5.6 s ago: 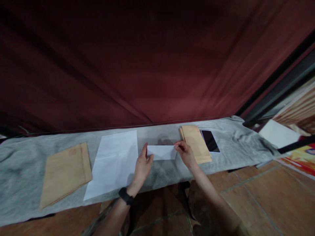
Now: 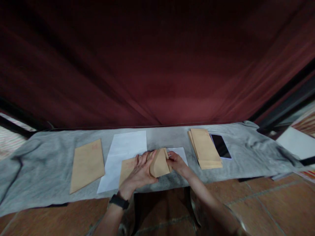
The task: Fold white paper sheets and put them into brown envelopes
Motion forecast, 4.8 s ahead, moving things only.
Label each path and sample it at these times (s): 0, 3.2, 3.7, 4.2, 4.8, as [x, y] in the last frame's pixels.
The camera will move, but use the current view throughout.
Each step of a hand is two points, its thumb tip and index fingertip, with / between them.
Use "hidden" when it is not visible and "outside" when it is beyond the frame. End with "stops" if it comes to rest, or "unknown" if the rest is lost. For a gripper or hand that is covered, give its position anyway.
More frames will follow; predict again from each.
brown envelope: [146, 167] [161, 171] [161, 171] [162, 172] [163, 170]
left hand: [155, 180]/[155, 151] [157, 179]/[169, 162] [157, 179]/[168, 162] [165, 178]/[178, 166] [167, 175]/[180, 165]

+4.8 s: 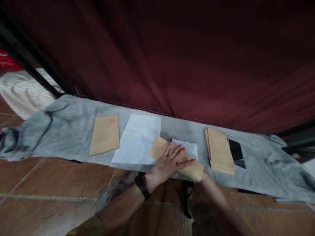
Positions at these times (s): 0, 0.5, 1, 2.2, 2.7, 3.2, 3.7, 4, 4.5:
folded white paper: [186, 149] [186, 149] [186, 149] [184, 150] [194, 144] [195, 143] [195, 147] [191, 146] [189, 147]
brown envelope: [177, 159] [171, 155] [169, 152] [159, 146] [157, 145] [157, 144] [158, 145] [160, 145] [161, 146]
left hand: [177, 164]/[196, 160] [172, 166]/[186, 151] [171, 161]/[182, 146] [164, 151]/[169, 135] [161, 150]/[164, 131] [162, 150]/[164, 131] [162, 150]/[167, 132] [164, 152]/[169, 133] [165, 153]/[170, 134]

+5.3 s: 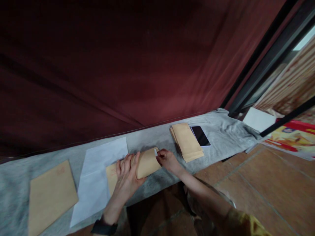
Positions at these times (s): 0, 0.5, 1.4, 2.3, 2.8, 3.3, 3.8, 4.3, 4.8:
brown envelope: [134, 168] [134, 168] [138, 161] [144, 149] [145, 149] [150, 153] [151, 155] [150, 153] [151, 153]
left hand: [143, 173]/[138, 154] [143, 173]/[139, 154] [142, 171]/[140, 154] [153, 164]/[150, 162] [150, 167]/[147, 160] [146, 170]/[142, 159] [143, 173]/[142, 161] [151, 167]/[150, 157] [155, 171]/[149, 160]
right hand: [157, 159]/[155, 160] [157, 158]/[156, 158] [157, 157]/[159, 158] [158, 160]/[157, 157] [162, 159]/[163, 157] [161, 161]/[162, 160] [157, 164]/[153, 157] [152, 172]/[149, 160] [156, 172]/[154, 161]

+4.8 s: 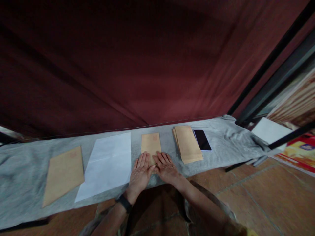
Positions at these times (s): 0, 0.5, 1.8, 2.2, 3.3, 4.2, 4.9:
left hand: [153, 167]/[149, 156] [150, 176]/[151, 166] [149, 167]/[154, 164] [148, 169]/[154, 164] [158, 181]/[152, 164] [161, 183]/[156, 165] [152, 173]/[152, 166]
right hand: [154, 168]/[153, 157] [163, 166]/[162, 157] [166, 154]/[165, 151] [158, 171]/[154, 163] [163, 171]/[158, 164] [159, 176]/[156, 163] [166, 170]/[161, 162]

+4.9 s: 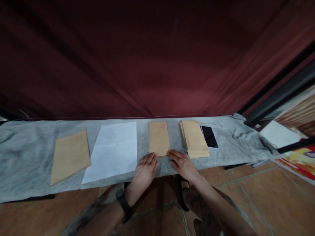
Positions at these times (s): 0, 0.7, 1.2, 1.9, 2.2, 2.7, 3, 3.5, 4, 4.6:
left hand: [157, 164]/[157, 157] [152, 155]/[153, 157] [151, 160]/[158, 154] [159, 166]/[164, 156] [158, 168]/[162, 154] [161, 170]/[156, 155] [161, 169]/[154, 154] [163, 168]/[165, 154] [159, 166]/[162, 153] [159, 165]/[155, 153]
right hand: [171, 162]/[167, 154] [171, 153]/[169, 153] [171, 152]/[170, 152] [160, 163]/[159, 152] [161, 166]/[161, 154] [164, 167]/[167, 153] [165, 167]/[169, 153] [168, 160]/[167, 151] [160, 164]/[161, 153] [164, 164]/[168, 151]

